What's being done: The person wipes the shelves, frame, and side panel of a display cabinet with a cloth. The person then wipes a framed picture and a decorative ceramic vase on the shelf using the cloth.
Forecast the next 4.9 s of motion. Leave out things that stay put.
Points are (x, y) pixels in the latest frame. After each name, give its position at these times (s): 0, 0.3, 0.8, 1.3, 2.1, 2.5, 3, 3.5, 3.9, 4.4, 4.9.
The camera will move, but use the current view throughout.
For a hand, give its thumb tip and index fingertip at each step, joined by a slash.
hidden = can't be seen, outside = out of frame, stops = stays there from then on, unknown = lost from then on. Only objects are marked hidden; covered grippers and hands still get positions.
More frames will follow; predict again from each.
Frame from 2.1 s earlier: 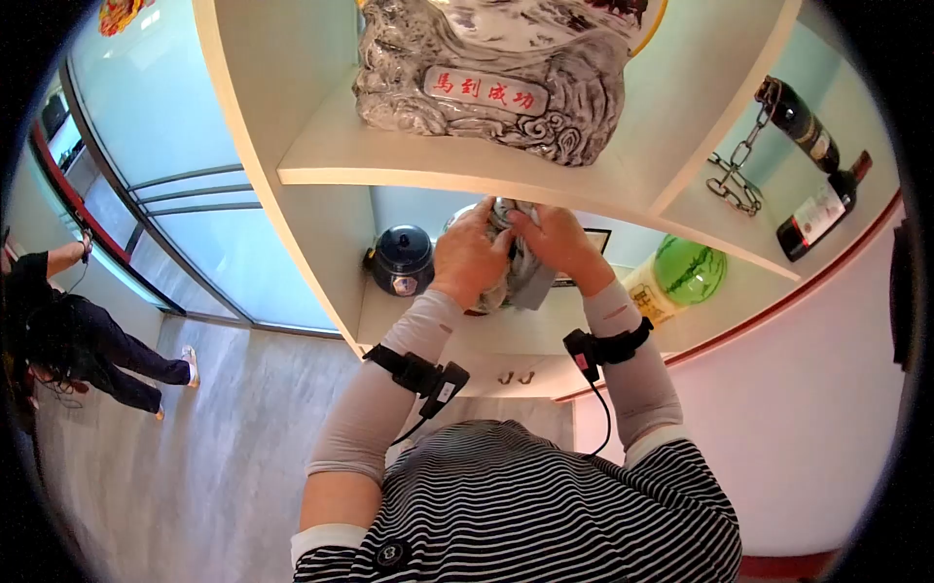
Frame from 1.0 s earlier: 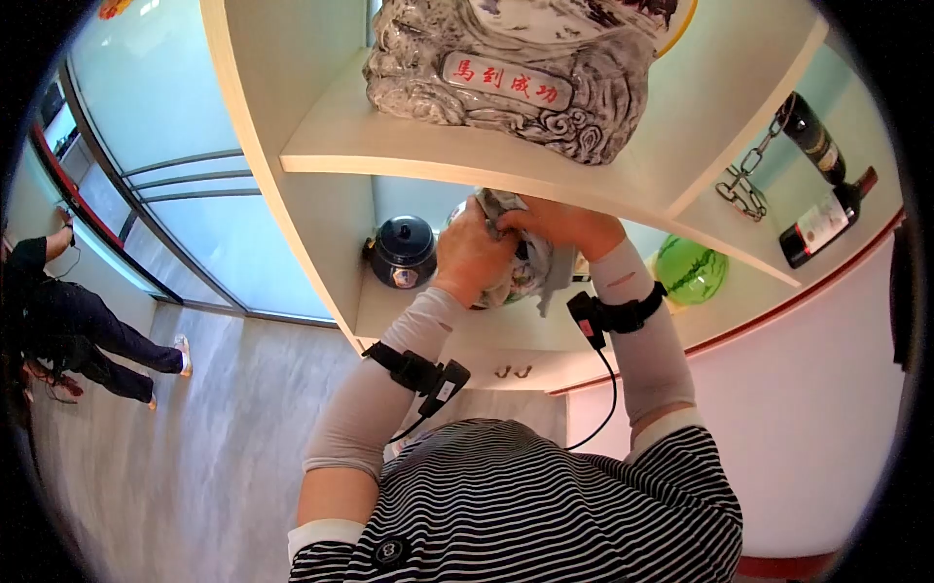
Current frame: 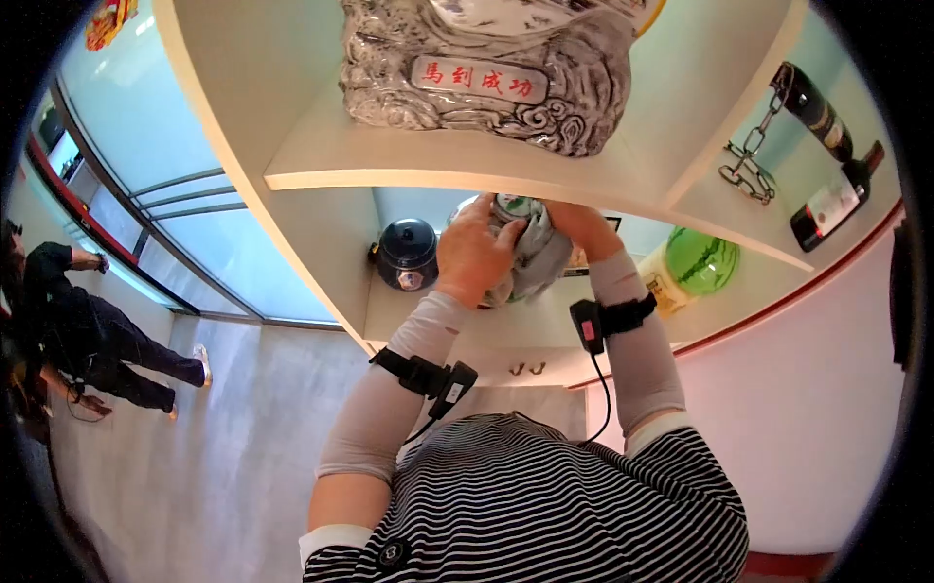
light gray cloth: (536, 251) (554, 262) (540, 276) (540, 265) (525, 260) (547, 281) (546, 250) (517, 294) (509, 287) (515, 281) (525, 291)
painted ceramic vase: (501, 251) (515, 247) (517, 256) (515, 257) (517, 259) (515, 265) (506, 263) (517, 256) (520, 254) (514, 255) (528, 254)
left hand: (518, 227)/(492, 198) (523, 223)/(500, 194) (526, 220)/(503, 204) (524, 219)/(499, 210) (518, 223)/(507, 208) (515, 224)/(505, 201) (515, 224)/(502, 207) (536, 222)/(520, 180) (543, 220)/(524, 179) (545, 219)/(525, 182) (537, 213)/(527, 180)
right hand: (533, 194)/(535, 175) (584, 215)/(568, 210) (544, 232)/(542, 209) (539, 199)/(533, 182) (527, 290)/(521, 269) (550, 223)/(547, 210) (536, 272)/(543, 250) (457, 316)/(442, 295) (481, 316)/(468, 299) (537, 293)/(531, 266) (462, 307)/(449, 290)

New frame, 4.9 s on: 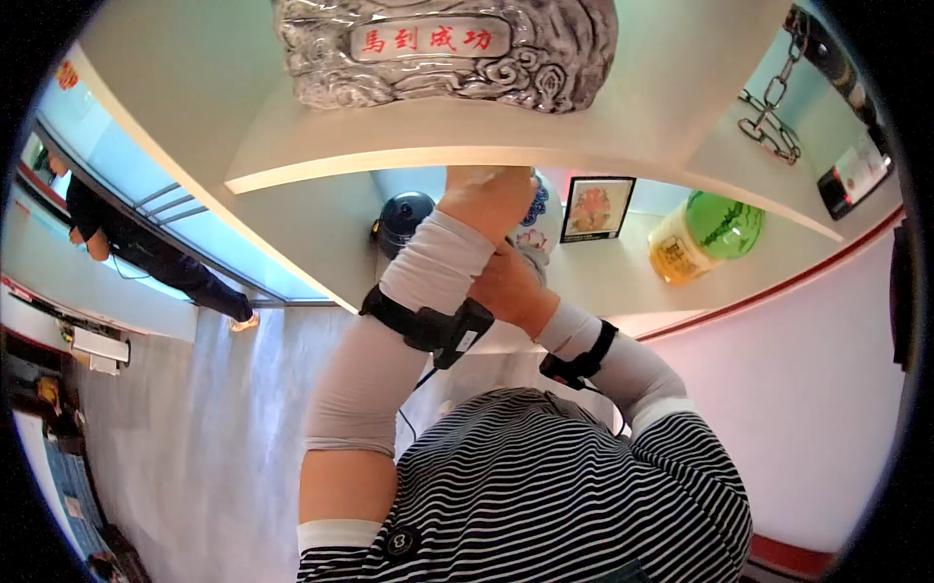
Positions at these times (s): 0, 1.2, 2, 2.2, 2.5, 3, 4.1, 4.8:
light gray cloth: (530, 262) (458, 301) (396, 260) (407, 242) (441, 217) (482, 183) (462, 210) (470, 193)
beige rag: hidden (473, 364) (553, 239) (563, 175) (510, 158) (526, 166) stops
painted ceramic vase: (531, 223) (484, 223) (484, 223) (484, 223) (480, 223) (485, 223) (478, 227) (488, 222)
left hand: (536, 177)/(522, 142) (463, 300)/(491, 298) (402, 277)/(410, 255) (429, 258)/(417, 228) (479, 247)/(450, 205) (471, 167)/(474, 146) (463, 209)/(466, 175) (486, 141)/(482, 124)
right hand: (463, 284)/(448, 266) (483, 331)/(481, 285) (563, 249)/(562, 204) (562, 173)/(569, 139) (482, 160)/(500, 143) (493, 165)/(506, 145) stops

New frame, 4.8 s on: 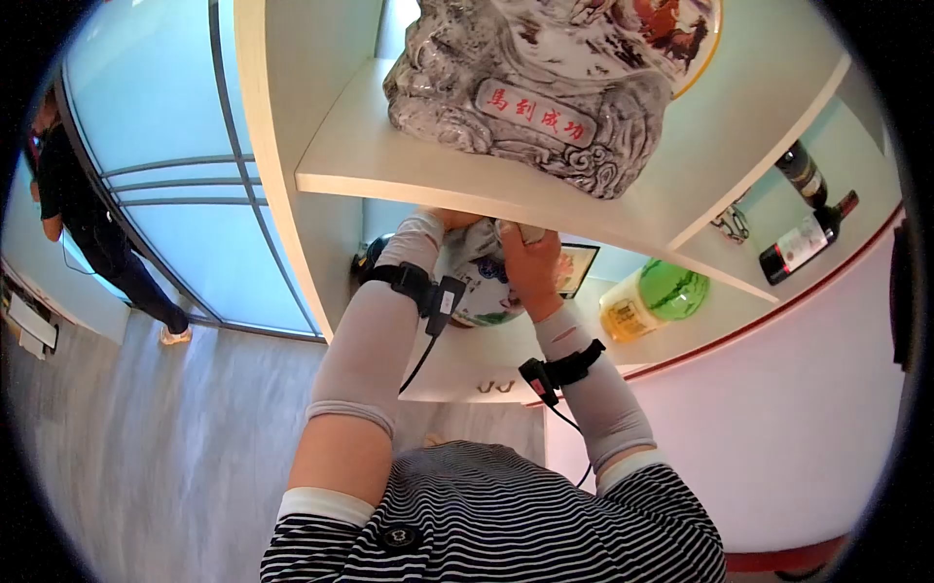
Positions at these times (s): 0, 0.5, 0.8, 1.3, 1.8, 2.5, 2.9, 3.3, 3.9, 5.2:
light gray cloth: (470, 245) (462, 243) (466, 267) (464, 254) (472, 273) (484, 267) (469, 257) (456, 297) (450, 333) (443, 247)
left hand: (496, 200)/(491, 184) (460, 242)/(462, 229) (473, 320)/(475, 261) (473, 216)/(477, 206) (489, 329)/(505, 285) (479, 270)/(485, 238) (469, 223)/(474, 212) (462, 325)/(455, 276) (447, 336)/(441, 308) (462, 221)/(463, 212)

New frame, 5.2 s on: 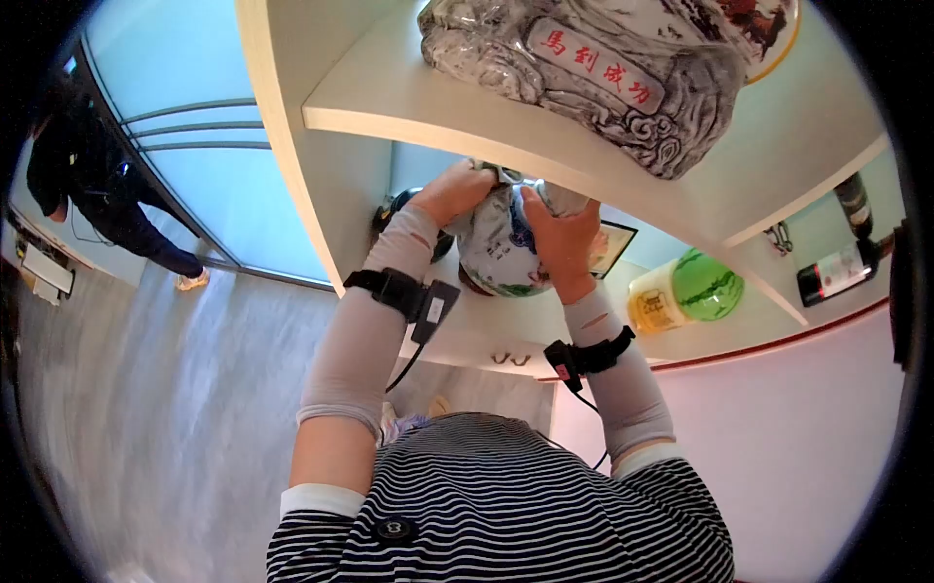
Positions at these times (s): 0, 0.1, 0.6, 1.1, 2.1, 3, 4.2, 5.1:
light gray cloth: (474, 207) (477, 207) (479, 206) (484, 217) (485, 232) (530, 252) (519, 252) (452, 298)
beige rag: (562, 198) (562, 200) (561, 207) (559, 211) hidden hidden hidden (587, 209)
left hand: (498, 181)/(500, 172) (507, 163)/(506, 159) (500, 161)/(488, 149) (505, 184)/(509, 163) (489, 192)/(502, 177) (521, 237)/(530, 202) (521, 265)/(528, 213) (439, 261)/(468, 248)
right hand: (527, 190)/(559, 175) (526, 192)/(559, 174) (528, 193)/(550, 180) (536, 191)/(555, 177) (576, 195)/(568, 187) (568, 193)/(556, 190) (562, 198)/(560, 185) (597, 192)/(611, 177)

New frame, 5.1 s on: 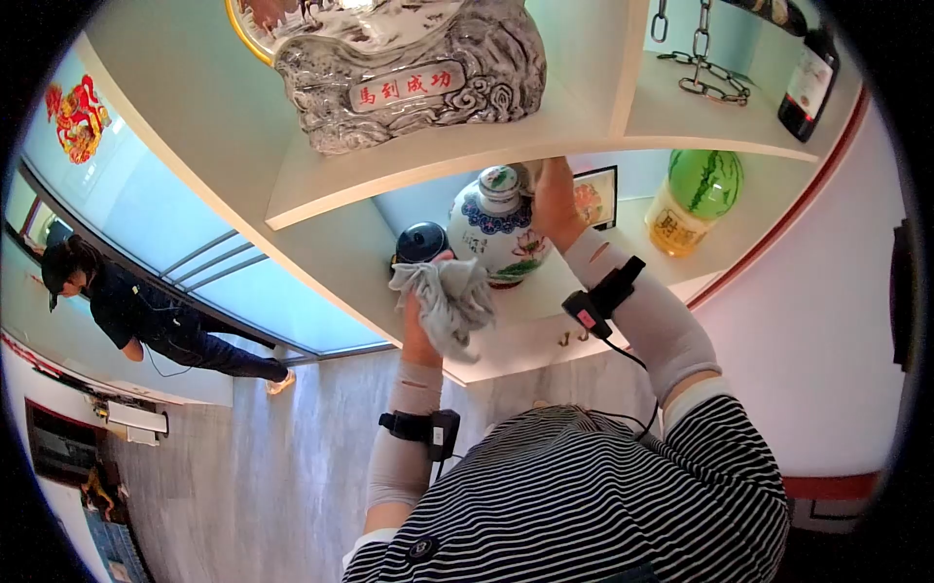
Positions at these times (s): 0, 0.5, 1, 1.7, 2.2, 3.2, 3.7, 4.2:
light gray cloth: (448, 299) (520, 340) (560, 302) (562, 205) hidden hidden (577, 196) (590, 195)
beige rag: (530, 175) (547, 300) (509, 261) (453, 206) hidden hidden hidden hidden
left hand: (422, 275)/(445, 255) (516, 311)/(529, 312) (546, 278)/(574, 269) (502, 207)/(465, 182) (524, 199)/(486, 167) (513, 203)/(491, 168) (521, 203)/(497, 171) (522, 198)/(498, 173)
right hand: (529, 157)/(535, 137) (544, 311)/(534, 277) (576, 328)/(565, 280) (560, 193)/(552, 168) (538, 166)/(527, 150) (531, 168)/(522, 153) (561, 160)/(555, 142) (577, 163)/(574, 140)

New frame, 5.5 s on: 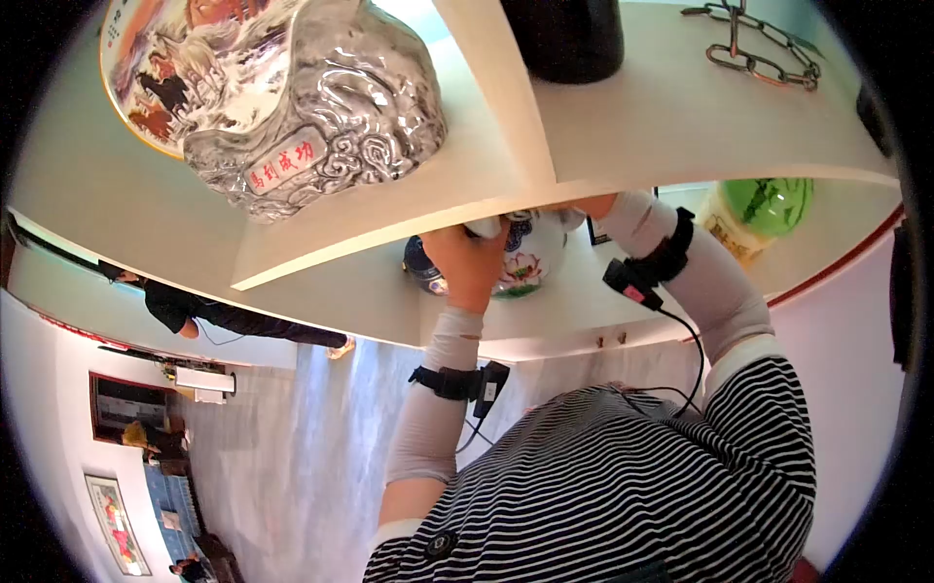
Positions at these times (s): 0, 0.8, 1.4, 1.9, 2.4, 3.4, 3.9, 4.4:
light gray cloth: (562, 220) (561, 263) (577, 230) (564, 253) (571, 216) (524, 231) (515, 284) (527, 220)
left hand: (507, 220)/(467, 184) (511, 212)/(473, 185) (502, 212)/(473, 190) (498, 232)/(482, 203) (500, 232)/(484, 199) (492, 242)/(481, 202) stops
right hand: (528, 178)/(517, 145) (580, 279)/(568, 257) (563, 205)/(552, 193) (577, 261)/(573, 234) (527, 180)/(517, 177) (532, 219)/(530, 211) (540, 297)/(518, 274) (536, 219)/(526, 206)

